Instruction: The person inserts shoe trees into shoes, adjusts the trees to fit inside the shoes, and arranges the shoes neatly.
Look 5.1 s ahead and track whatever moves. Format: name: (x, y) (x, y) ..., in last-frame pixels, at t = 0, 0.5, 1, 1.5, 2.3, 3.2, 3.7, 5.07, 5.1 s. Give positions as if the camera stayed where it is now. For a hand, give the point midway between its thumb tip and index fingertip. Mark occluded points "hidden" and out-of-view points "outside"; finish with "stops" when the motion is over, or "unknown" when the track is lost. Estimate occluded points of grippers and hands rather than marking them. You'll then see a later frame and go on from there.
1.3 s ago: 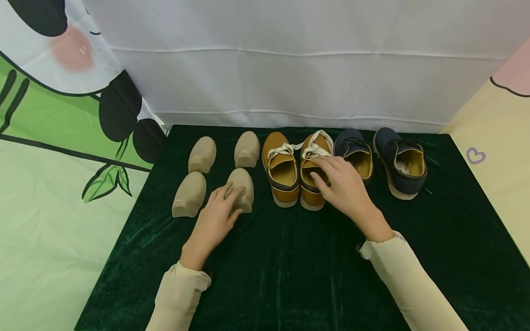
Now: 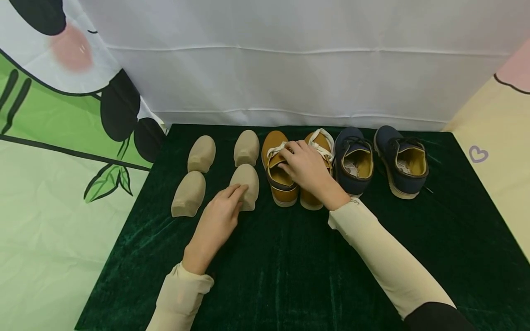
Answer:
beige shoe tree: (245, 185) (252, 181) (265, 181) (278, 182) (288, 175) (289, 172) (288, 171) (283, 168) (283, 168)
left hand: (238, 194) (242, 190) (249, 186) (262, 183) (279, 169) (282, 165) (280, 165) (272, 160) (271, 159)

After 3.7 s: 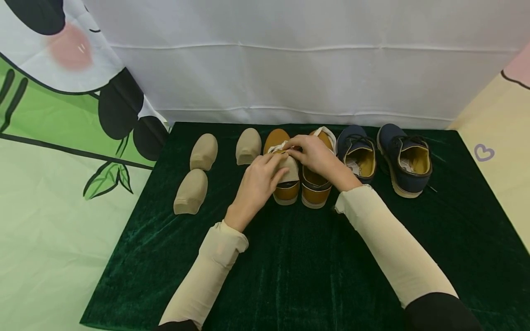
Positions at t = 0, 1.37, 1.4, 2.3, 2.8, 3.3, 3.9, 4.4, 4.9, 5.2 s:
left hand: (281, 163) (273, 158) (272, 158) (270, 163) (274, 164) (274, 167) (271, 163) (271, 162) (270, 158) (268, 153)
right hand: (278, 152) (281, 153) (281, 153) (278, 163) (279, 163) (279, 164) (281, 160) (281, 158) (280, 152) (278, 150)

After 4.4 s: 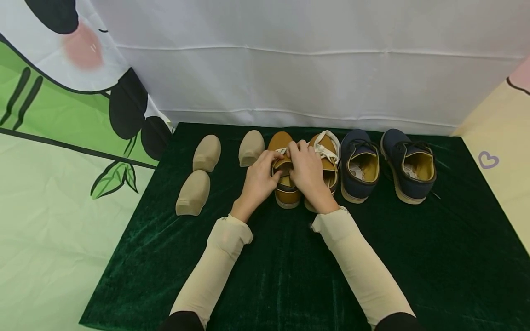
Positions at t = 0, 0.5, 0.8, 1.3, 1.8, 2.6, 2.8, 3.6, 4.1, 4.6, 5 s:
beige shoe tree: (251, 147) (251, 147) (251, 147) (251, 147) (251, 147) (251, 147) (251, 147) (254, 146) (258, 150) (256, 149) (269, 157)
left hand: (275, 164) (274, 161) (271, 155) (272, 158) (271, 158) (270, 152) (257, 150) (249, 155) (245, 156) (242, 154) (252, 163)
right hand: (284, 161) (284, 154) (281, 153) (283, 156) (283, 157) (281, 155) (285, 158) (310, 166) (316, 167) stops

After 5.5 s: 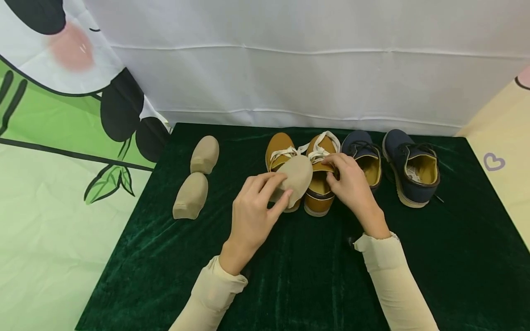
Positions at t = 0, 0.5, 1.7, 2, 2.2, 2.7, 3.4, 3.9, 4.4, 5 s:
beige shoe tree: (293, 177) (314, 193) (324, 188) (322, 188) (319, 188) (320, 185) (323, 179) stops
left hand: (281, 184) (305, 195) (321, 183) (316, 180) (307, 176) (307, 179) (311, 175) (312, 175) (313, 175) (319, 170)
right hand: (318, 168) (319, 166) (324, 168) (325, 170) (324, 176) (322, 179) (325, 177) (326, 176) (326, 176) (323, 185)

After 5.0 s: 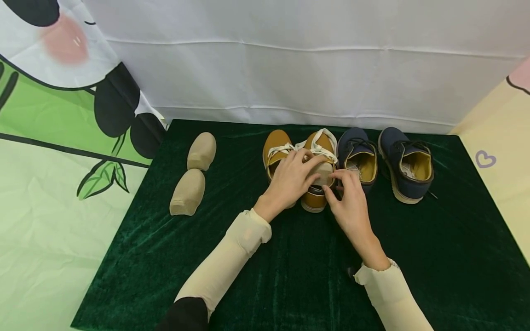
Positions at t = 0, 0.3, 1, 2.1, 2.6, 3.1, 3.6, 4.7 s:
right hand: (320, 182) (311, 191) (311, 196) stops

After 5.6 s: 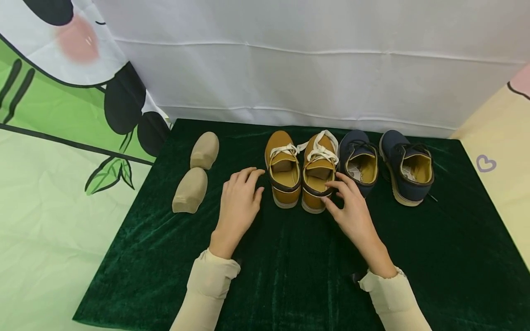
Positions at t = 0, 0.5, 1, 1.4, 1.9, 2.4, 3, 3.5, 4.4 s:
beige shoe tree: (190, 190) (190, 190) (192, 187) (193, 188) (193, 190) (197, 188) (222, 181) (257, 180) (313, 181)
left hand: (257, 179) (221, 185) (192, 194) (188, 197) (182, 197) (187, 196) (217, 192) (254, 191) (309, 194)
right hand: (317, 192) (323, 189) (335, 182) (341, 179) (345, 174) (348, 167) (353, 160) (351, 156) (353, 151)

